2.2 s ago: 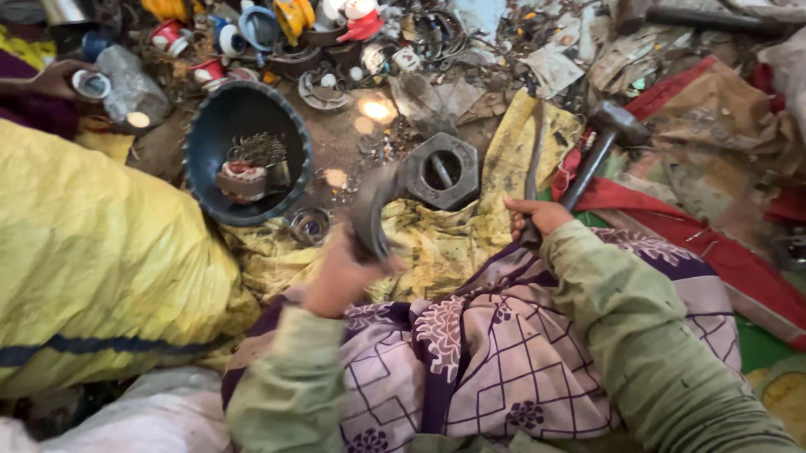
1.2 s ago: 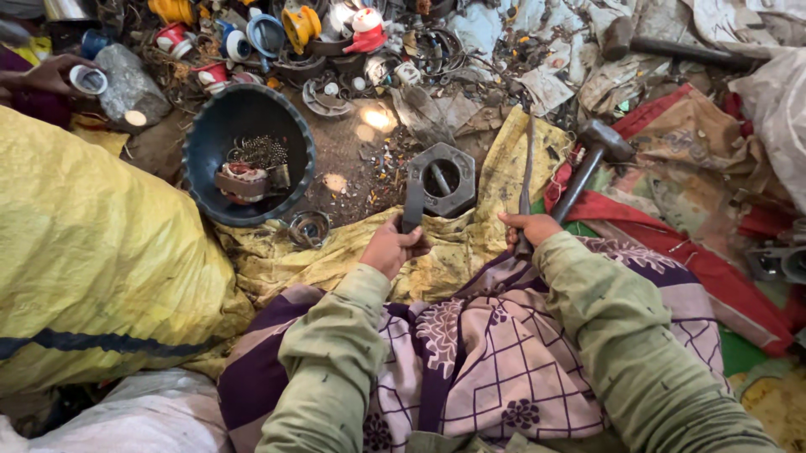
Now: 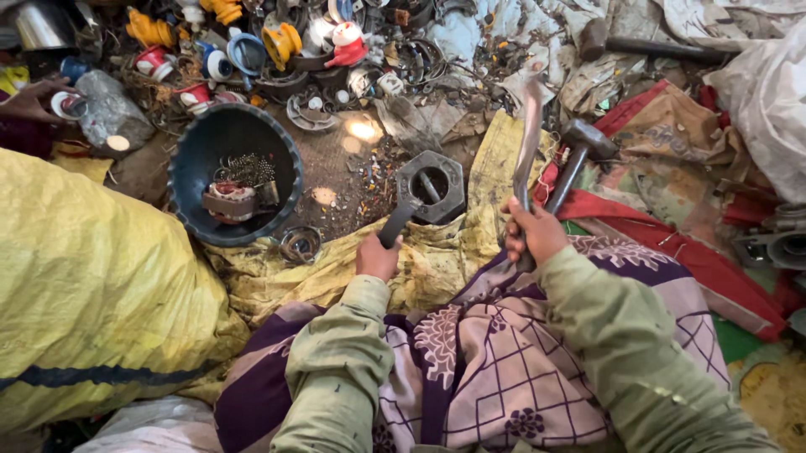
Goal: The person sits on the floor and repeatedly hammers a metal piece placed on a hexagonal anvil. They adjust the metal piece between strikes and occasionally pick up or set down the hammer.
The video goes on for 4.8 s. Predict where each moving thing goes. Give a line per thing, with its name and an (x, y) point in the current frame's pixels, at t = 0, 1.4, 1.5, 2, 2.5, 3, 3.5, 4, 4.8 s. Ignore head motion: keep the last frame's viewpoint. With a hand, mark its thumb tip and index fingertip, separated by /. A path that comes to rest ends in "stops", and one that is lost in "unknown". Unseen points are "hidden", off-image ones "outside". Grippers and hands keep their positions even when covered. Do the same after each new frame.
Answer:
curved machete blade: (525, 164) (434, 223) (425, 179) (426, 175) (429, 175) (420, 181) (425, 182) (433, 186) (423, 209)
left hand: (400, 238)/(389, 241) (393, 241)/(389, 252) (392, 242)/(388, 248) (393, 245)/(392, 251) (390, 246)/(387, 255) (391, 247)/(385, 259) (388, 247)/(381, 253) (386, 248)/(375, 245) (371, 236)/(374, 240)
right hand: (515, 202)/(507, 212) (444, 247)/(463, 250) (449, 239)/(465, 247) (450, 242)/(464, 254) (452, 240)/(467, 257) (446, 245)/(463, 254) (451, 245)/(463, 261) (456, 240)/(467, 254) (444, 251)/(468, 264)

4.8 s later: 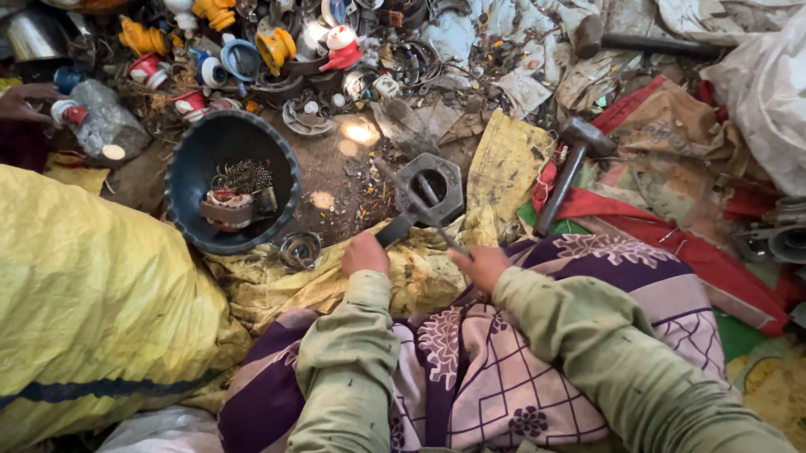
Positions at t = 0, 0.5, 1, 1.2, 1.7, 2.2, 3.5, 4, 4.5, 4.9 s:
dark metal ring piece: (394, 229) (397, 226) (399, 223) (413, 213) (431, 210) (414, 204) (408, 229) (425, 202) (444, 199) (445, 197)
curved machete blade: (422, 210) (428, 207) (428, 203) (485, 165) (523, 124) (464, 172) (503, 192) (500, 194) (502, 195) (537, 135)
left hand: (370, 238)/(373, 243) (377, 242)/(376, 242) (389, 247)/(380, 244) (403, 231)/(395, 226) (425, 231)/(417, 227) (418, 218)/(401, 209) (418, 219)/(392, 200) (426, 220)/(414, 191) (436, 219)/(421, 194) (435, 218)/(418, 200)
right hand: (444, 252)/(468, 264) (446, 251)/(470, 260) (450, 254)/(473, 268) (486, 228)/(495, 248) (510, 219)/(507, 240) (480, 224)/(497, 251) (483, 219)/(494, 235) (481, 222)/(491, 236) (482, 229)/(490, 241) (532, 197)/(523, 211)

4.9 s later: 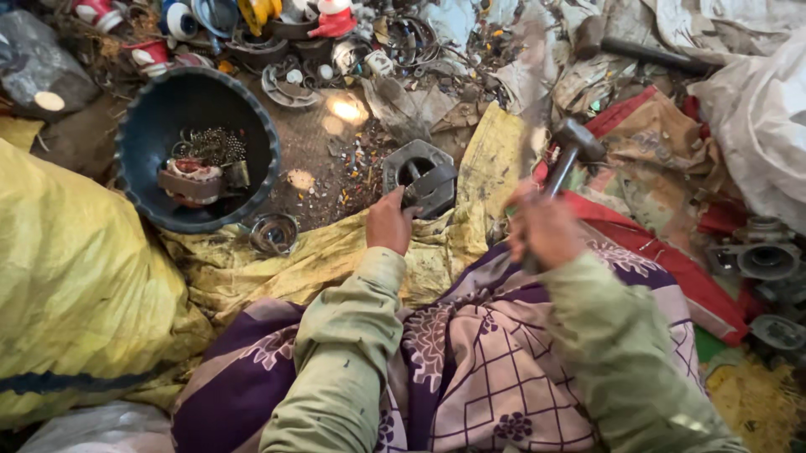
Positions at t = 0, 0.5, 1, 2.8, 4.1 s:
curved machete blade: (534, 132) (463, 167) (550, 130) (764, 87) (620, 110)
right hand: (523, 195)/(512, 209) (486, 217)/(495, 236) (544, 183)/(522, 197) (692, 156)/(661, 166) (608, 168)/(579, 181)

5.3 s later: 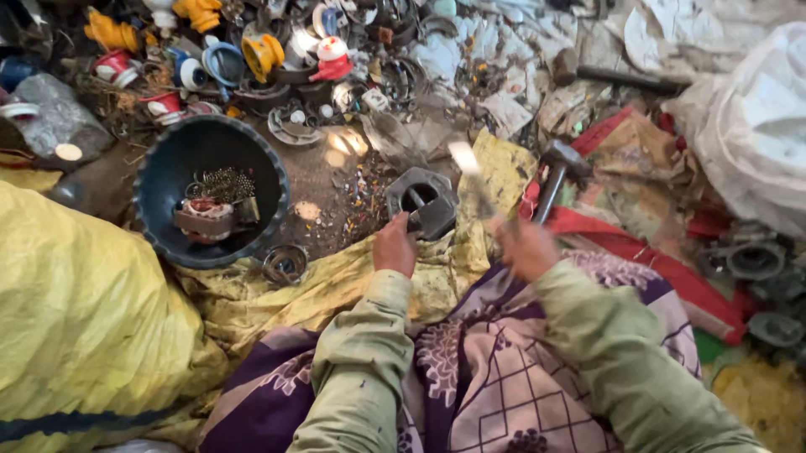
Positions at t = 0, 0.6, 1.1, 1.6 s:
curved machete blade: (476, 186) (452, 190) (458, 186) (696, 80)
left hand: (416, 230)/(406, 211) (406, 229)/(405, 213) (402, 220)/(403, 219) (420, 233)/(412, 219)
right hand: (500, 224)/(500, 244) (478, 232)/(488, 246) (474, 225)/(489, 242) (632, 169)/(588, 180)

